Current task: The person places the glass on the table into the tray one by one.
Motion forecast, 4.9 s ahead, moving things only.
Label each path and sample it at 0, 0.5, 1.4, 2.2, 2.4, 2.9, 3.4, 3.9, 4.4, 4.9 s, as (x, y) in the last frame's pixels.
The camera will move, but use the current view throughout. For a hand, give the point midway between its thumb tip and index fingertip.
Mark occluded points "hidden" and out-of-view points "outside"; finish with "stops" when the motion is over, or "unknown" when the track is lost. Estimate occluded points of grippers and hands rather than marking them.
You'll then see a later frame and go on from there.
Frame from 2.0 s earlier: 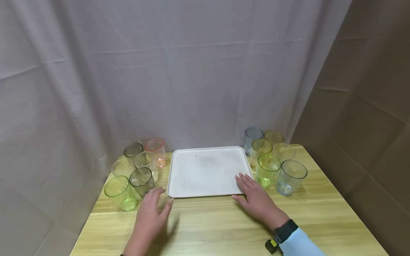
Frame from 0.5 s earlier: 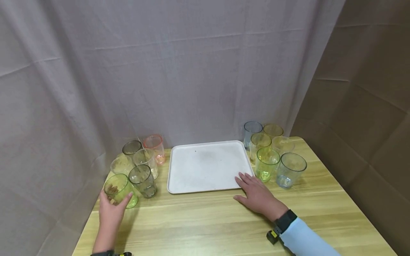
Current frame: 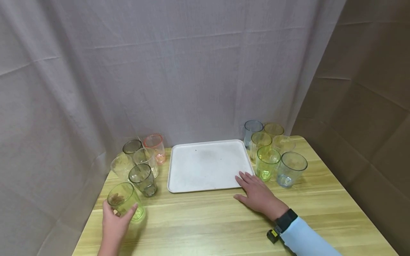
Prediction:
green glass: (126, 202) (150, 203) (173, 157) (177, 138) stops
left hand: (135, 198) (160, 201) (181, 154) (182, 137) (181, 136) (181, 138) (184, 143) (186, 164) (169, 190) (147, 185)

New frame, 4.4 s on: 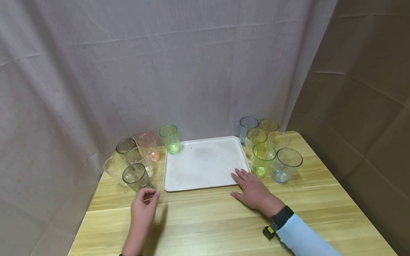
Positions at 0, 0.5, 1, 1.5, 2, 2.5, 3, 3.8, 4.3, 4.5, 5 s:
smoky grey glass: (137, 178) (137, 178) (137, 179) (142, 175) (158, 168) (167, 150) stops
left hand: (164, 190) (142, 185) (148, 180) (153, 177) (168, 169) (176, 152) (178, 152) (178, 154) (168, 169) (155, 179) (124, 177)

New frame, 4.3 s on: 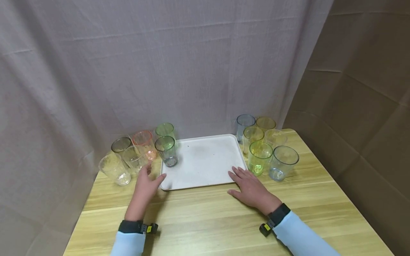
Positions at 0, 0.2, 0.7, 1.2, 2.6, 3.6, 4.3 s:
clear glass: (115, 169) (115, 169) (115, 169) (115, 168) (156, 170) (166, 167) (166, 167)
left hand: (165, 168) (151, 178) (120, 177) (122, 167) (163, 167) (172, 165) (174, 176)

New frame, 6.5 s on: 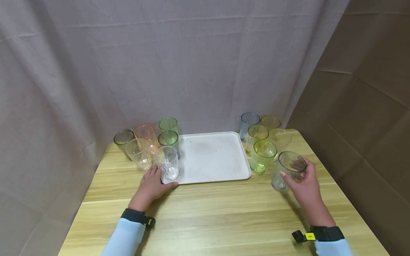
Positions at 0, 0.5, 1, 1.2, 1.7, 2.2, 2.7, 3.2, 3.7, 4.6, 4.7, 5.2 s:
blue glass: (288, 171) (256, 175) (217, 158) (208, 151) (192, 136) (188, 128) stops
right hand: (296, 164) (263, 168) (225, 151) (216, 144) (201, 129) (196, 123) (196, 125) (198, 125) (211, 144) (266, 170) (272, 167) (270, 154)

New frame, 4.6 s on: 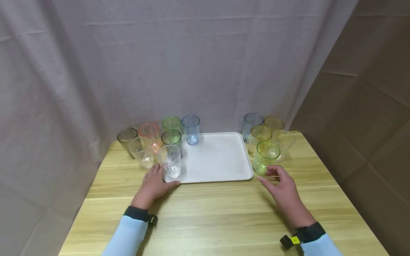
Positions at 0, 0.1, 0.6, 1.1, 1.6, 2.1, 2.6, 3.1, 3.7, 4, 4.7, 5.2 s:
green glass: (266, 157) (266, 157) (265, 157) (266, 156) (241, 147) (205, 141) (193, 139) (192, 143) stops
right hand: (269, 171) (274, 168) (273, 156) (272, 153) (248, 145) (213, 137) (202, 136) (200, 139) (200, 141) (204, 142) (259, 155) (297, 147)

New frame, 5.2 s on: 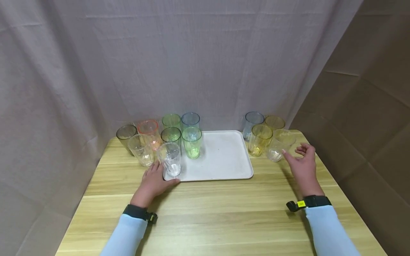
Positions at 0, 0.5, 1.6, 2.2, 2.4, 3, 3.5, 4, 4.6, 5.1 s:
clear glass: (281, 145) (280, 145) (274, 155) (231, 158) (215, 157) (196, 158) (193, 161) stops
right hand: (297, 146) (291, 141) (282, 149) (238, 153) (221, 152) (202, 154) (199, 156) (201, 157) (256, 145) (268, 139)

